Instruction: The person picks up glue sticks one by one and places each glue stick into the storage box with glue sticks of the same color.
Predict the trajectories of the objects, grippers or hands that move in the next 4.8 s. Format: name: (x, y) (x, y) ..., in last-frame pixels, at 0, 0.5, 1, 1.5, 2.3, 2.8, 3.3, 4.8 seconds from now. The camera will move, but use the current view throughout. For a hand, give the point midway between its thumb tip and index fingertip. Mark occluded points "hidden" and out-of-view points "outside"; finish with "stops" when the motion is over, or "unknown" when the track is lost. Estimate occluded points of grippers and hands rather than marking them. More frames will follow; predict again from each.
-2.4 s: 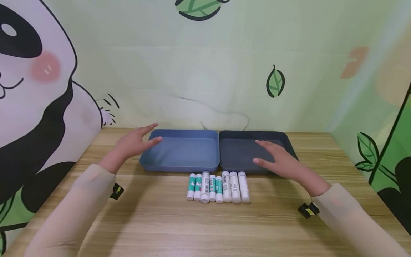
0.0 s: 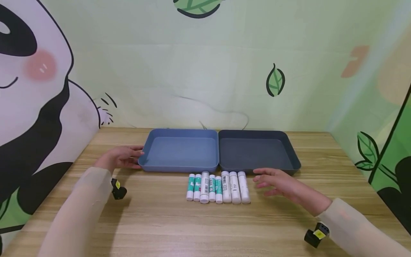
white glue stick: (243, 187) (243, 187) (243, 187) (243, 187) (246, 187) (249, 186) (252, 170) (249, 123)
right hand: (249, 172) (246, 175) (240, 176) (238, 177) (240, 177) (243, 175) (246, 160) (243, 119)

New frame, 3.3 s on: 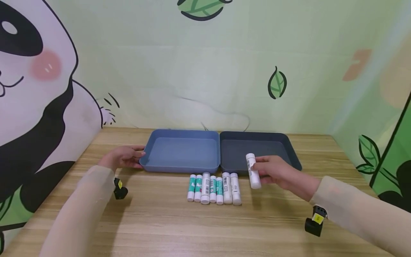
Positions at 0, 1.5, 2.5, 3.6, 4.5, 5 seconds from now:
white glue stick: (253, 171) (251, 125) (241, 128) (228, 145) (226, 151) (224, 151)
right hand: (247, 162) (245, 120) (236, 124) (222, 143) (220, 148) (218, 149)

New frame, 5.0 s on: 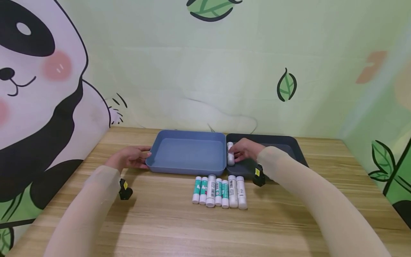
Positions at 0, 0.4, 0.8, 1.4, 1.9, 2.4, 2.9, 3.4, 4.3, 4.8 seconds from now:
right hand: (224, 151) (226, 149) (228, 150) (233, 140) (238, 147) (244, 163) (243, 179) (241, 180) stops

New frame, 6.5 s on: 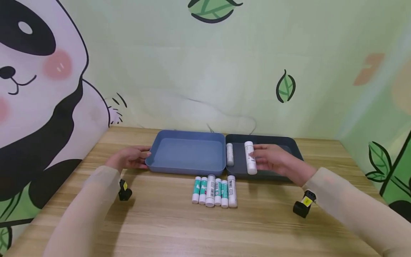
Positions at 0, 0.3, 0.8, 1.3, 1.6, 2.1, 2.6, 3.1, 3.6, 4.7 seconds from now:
white glue stick: (250, 158) (254, 144) (254, 132) (249, 127) (245, 127) (242, 135) (240, 144) (238, 152) stops
right hand: (245, 148) (248, 137) (247, 127) (243, 122) (239, 124) (236, 132) (234, 141) (232, 147) stops

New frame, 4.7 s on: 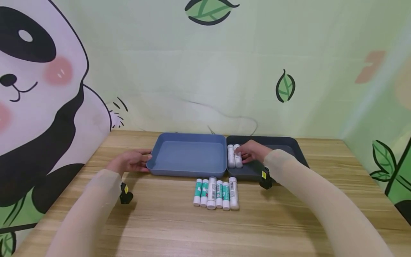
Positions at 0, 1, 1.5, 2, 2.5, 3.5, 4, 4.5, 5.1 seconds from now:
right hand: (232, 150) (236, 140) (238, 136) (239, 138) (244, 145) (241, 171) (238, 179) (236, 182) (232, 181)

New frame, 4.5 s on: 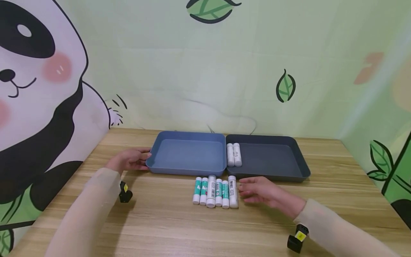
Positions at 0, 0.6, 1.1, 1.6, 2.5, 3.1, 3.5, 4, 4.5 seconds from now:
white glue stick: (233, 192) (233, 192) (233, 192) (234, 192) (242, 178) (250, 151) (255, 136) (259, 122) (260, 111)
right hand: (235, 181) (231, 180) (229, 182) (229, 183) (237, 169) (244, 144) (249, 130) (253, 117) (253, 109)

